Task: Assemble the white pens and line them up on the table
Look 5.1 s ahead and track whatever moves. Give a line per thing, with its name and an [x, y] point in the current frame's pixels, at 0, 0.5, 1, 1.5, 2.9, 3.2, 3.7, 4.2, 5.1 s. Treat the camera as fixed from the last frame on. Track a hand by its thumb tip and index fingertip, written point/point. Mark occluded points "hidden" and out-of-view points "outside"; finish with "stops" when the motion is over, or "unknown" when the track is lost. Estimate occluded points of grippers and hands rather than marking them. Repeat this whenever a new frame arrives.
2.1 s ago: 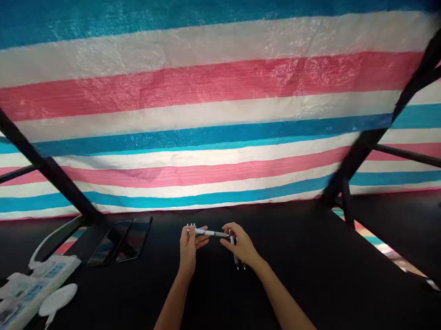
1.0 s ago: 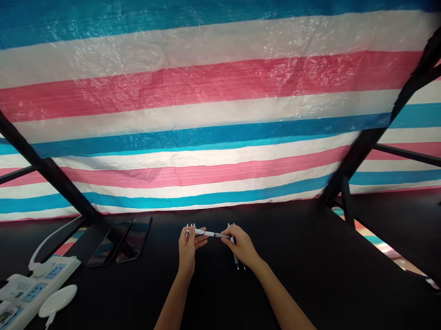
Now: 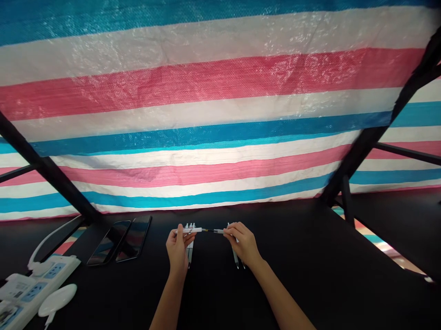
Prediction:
left hand: [183, 223]/[184, 231] [179, 223]/[181, 230] [183, 223]/[184, 229] [189, 223]/[190, 230] [196, 224]/[196, 228] stops
right hand: [226, 232]/[222, 235] [231, 229]/[227, 227] [230, 229]/[226, 228] [228, 230]/[224, 229] [226, 233]/[225, 229] [228, 228]/[228, 238] stops

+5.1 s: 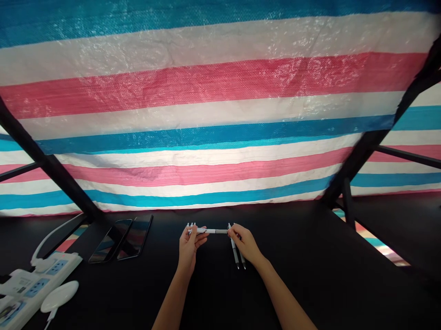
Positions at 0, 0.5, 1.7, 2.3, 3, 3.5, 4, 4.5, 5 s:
white pen with grey grip: [212, 231] [212, 232] [209, 243] [207, 242] [209, 247] [206, 245] [206, 246] stops
left hand: [197, 224]/[198, 228] [198, 225]/[198, 228] [203, 228]/[196, 216] [202, 227]/[192, 215] [204, 229]/[199, 218] [202, 227]/[195, 215] [203, 228]/[198, 218] [203, 227]/[198, 217] [205, 229]/[201, 219]
right hand: [229, 229]/[229, 238] [228, 230]/[230, 241] [236, 222]/[232, 233] [246, 215]/[238, 227] stops

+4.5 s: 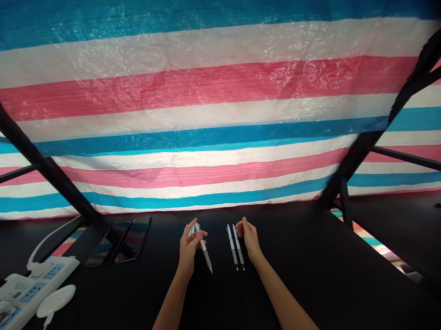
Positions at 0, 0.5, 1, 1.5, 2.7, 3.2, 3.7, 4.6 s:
white pen with grey grip: [232, 247] [232, 247] [232, 247] [232, 247] [232, 246] [233, 239] [216, 239] [215, 237]
left hand: [201, 229]/[196, 219] [204, 230]/[200, 220] [198, 229]/[188, 218] [199, 236]/[197, 230] [200, 239]/[195, 229] [206, 233]/[205, 225] [200, 228]/[202, 228] [199, 228]/[200, 229]
right hand: [244, 216]/[236, 229] [244, 217]/[236, 229] [244, 216]/[236, 229] [243, 216]/[236, 229] [229, 237]/[226, 235] [228, 231]/[223, 229] [222, 237]/[215, 247] [220, 236]/[216, 244]

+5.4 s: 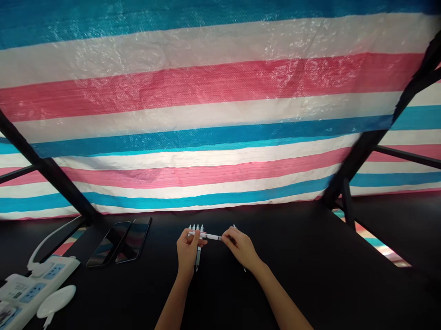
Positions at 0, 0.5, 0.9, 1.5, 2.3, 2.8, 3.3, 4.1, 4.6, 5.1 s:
white pen with grey grip: [216, 237] [215, 236] [214, 235] [214, 235] [209, 234] [209, 231] [210, 236] [208, 231] [208, 231] [211, 234]
left hand: [200, 229]/[197, 236] [201, 229]/[197, 239] [198, 229]/[195, 239] [204, 233]/[203, 232] [194, 228]/[193, 244] [188, 228]/[189, 243] [195, 229]/[193, 243] [187, 227]/[188, 241] [188, 227]/[187, 242] [195, 229]/[193, 242]
right hand: [223, 236]/[223, 243] [223, 235]/[219, 236] [224, 235]/[218, 235] [223, 235]/[220, 235] [226, 234]/[222, 233] [233, 229]/[229, 227] [224, 236]/[213, 231] [232, 231]/[221, 227] [232, 231]/[225, 230] [226, 236]/[220, 235]

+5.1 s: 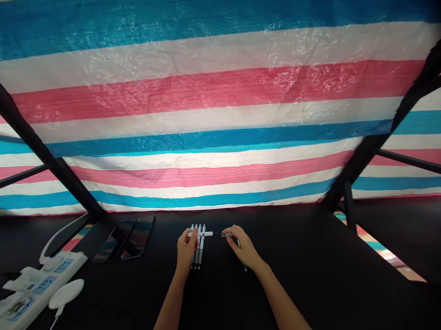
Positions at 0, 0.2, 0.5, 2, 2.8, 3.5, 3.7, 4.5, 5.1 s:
white pen with grey grip: [213, 234] [215, 236] [216, 236] [216, 235] [214, 234] [215, 236] [215, 236] [205, 240] [205, 251]
left hand: [198, 228]/[196, 241] [202, 230]/[199, 241] [205, 231]/[203, 238] [206, 234]/[204, 237] [203, 233]/[202, 236] [205, 234]/[203, 236] [205, 234]/[204, 235] [200, 229]/[193, 216] [203, 231]/[203, 221]
right hand: [228, 235]/[222, 235] [224, 239]/[219, 236] [224, 236]/[221, 234] [231, 229]/[230, 240] [230, 232]/[227, 235] [229, 231]/[232, 243] [229, 232]/[232, 245] [226, 233]/[226, 243] [249, 217]/[244, 227]

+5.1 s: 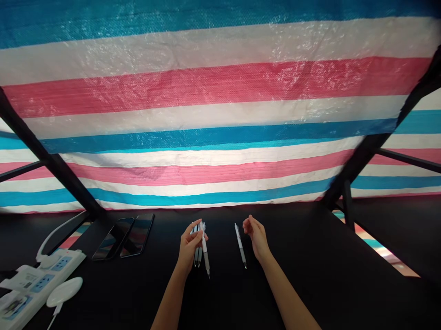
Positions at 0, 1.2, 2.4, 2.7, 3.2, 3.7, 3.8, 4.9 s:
white pen with grey grip: [205, 248] [202, 245] [204, 245] [205, 245] [201, 248] [202, 246] [200, 246] [187, 243]
left hand: [203, 229]/[203, 218] [199, 227]/[196, 217] [199, 227]/[195, 215] [201, 228]/[199, 216] [197, 227]/[196, 220] [198, 226]/[194, 217] [199, 226]/[192, 218] [204, 235]/[205, 228]
right hand: [250, 215]/[244, 225] [253, 214]/[250, 221] [252, 215]/[249, 221] [252, 215]/[249, 222] [252, 216]/[251, 226] [252, 216]/[254, 227] [253, 216]/[254, 227] [244, 217]/[247, 231]

